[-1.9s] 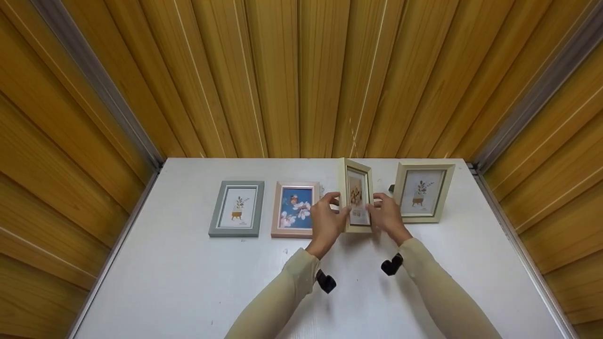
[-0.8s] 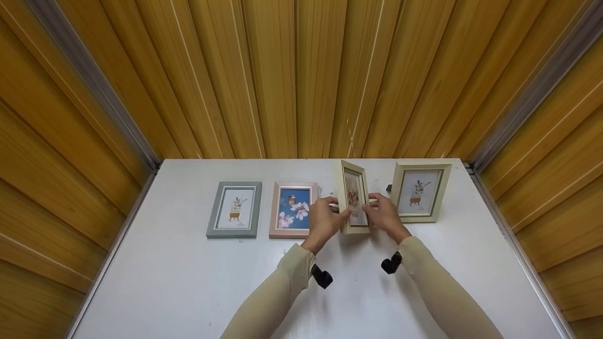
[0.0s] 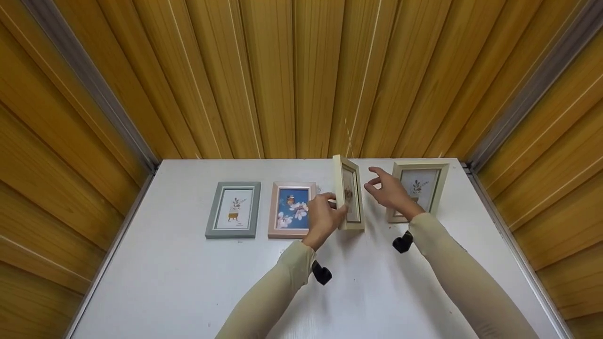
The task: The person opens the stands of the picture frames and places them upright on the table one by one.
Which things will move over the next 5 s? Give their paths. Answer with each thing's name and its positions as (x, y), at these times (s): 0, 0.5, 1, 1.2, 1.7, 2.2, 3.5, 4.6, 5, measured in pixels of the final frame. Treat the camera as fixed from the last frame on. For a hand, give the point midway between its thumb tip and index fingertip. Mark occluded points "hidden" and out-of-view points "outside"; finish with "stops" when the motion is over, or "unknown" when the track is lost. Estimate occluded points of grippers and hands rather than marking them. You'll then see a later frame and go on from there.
left hand: (350, 206) (352, 205) (354, 205) (354, 205) (356, 206) (359, 205) (363, 206) (352, 209) (342, 206)
right hand: (372, 179) (356, 164) (345, 163) (343, 166) (344, 166) (348, 164) (359, 159) stops

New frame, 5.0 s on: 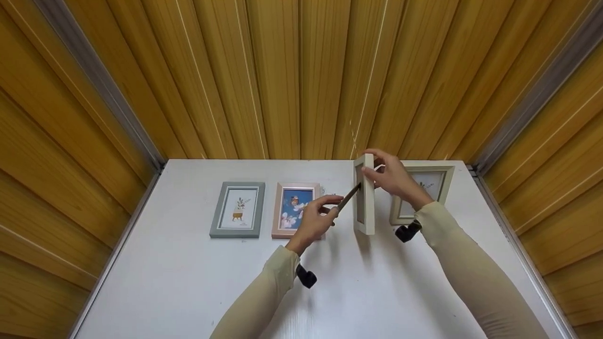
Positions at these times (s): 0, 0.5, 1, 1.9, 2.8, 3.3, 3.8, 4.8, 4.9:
cream picture frame with bouquet photo: (364, 195) (362, 192) (360, 189) (355, 192) (349, 190) (350, 191) (352, 194) (355, 190) (356, 190)
left hand: (346, 207) (348, 197) (364, 192) (363, 201) (351, 199) (342, 203) (341, 207) (339, 200) (338, 200)
right hand: (367, 164) (366, 162) (363, 159) (355, 164) (367, 163) (381, 174) (379, 184) stops

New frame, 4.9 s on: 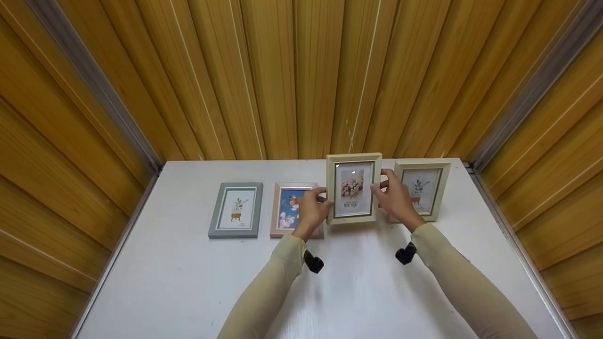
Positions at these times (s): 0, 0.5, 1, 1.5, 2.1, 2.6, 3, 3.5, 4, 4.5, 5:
right hand: (379, 181) (381, 181) (381, 183) (383, 186) (383, 188) (383, 190) stops

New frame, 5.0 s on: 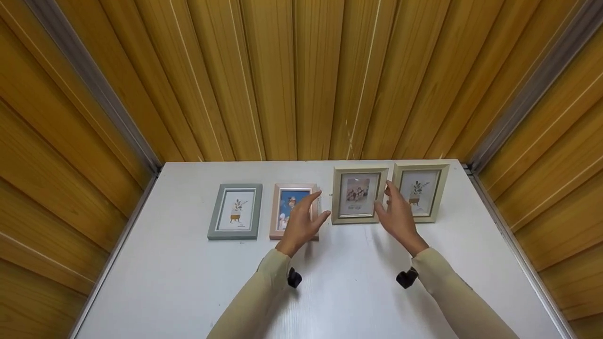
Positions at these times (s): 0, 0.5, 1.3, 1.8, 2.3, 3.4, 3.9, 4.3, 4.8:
left hand: (331, 205) (318, 212) (299, 214) (290, 206) (286, 203) (287, 218) (284, 220) stops
right hand: (386, 194) (380, 203) (344, 218) (326, 211) (314, 208) (314, 208) (316, 212) (316, 222) (317, 224)

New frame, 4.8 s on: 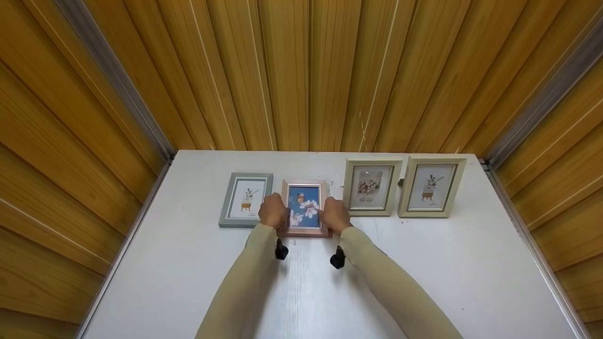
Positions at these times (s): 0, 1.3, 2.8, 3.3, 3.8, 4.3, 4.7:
pink picture frame with blue floral picture: (304, 207) (304, 202) (304, 190) (305, 193) stops
left hand: (290, 211) (289, 207) (288, 194) (292, 198) (299, 198) stops
right hand: (327, 215) (327, 209) (329, 195) (326, 198) stops

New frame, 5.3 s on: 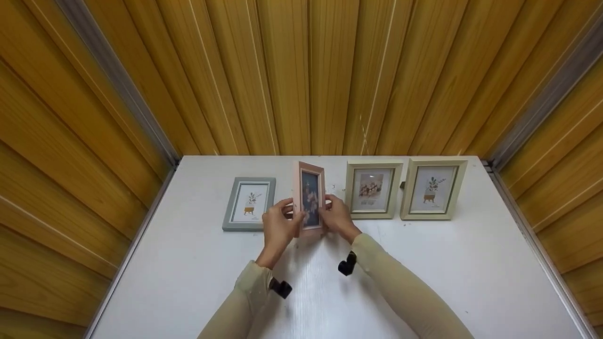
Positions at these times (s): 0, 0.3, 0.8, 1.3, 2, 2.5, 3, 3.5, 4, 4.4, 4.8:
pink picture frame with blue floral picture: (309, 199) (308, 194) (308, 191) (310, 192) (314, 192) (315, 191) (314, 192) (313, 192) (314, 193) (318, 192) (322, 192)
left hand: (304, 208) (303, 204) (303, 201) (305, 200) (312, 201) (313, 201) (313, 201) (318, 202) (320, 205) (320, 207) (325, 216)
right hand: (326, 206) (325, 202) (327, 183) (318, 166) (307, 164) (308, 163) (309, 164) (313, 165) (317, 166) (323, 163) (326, 164)

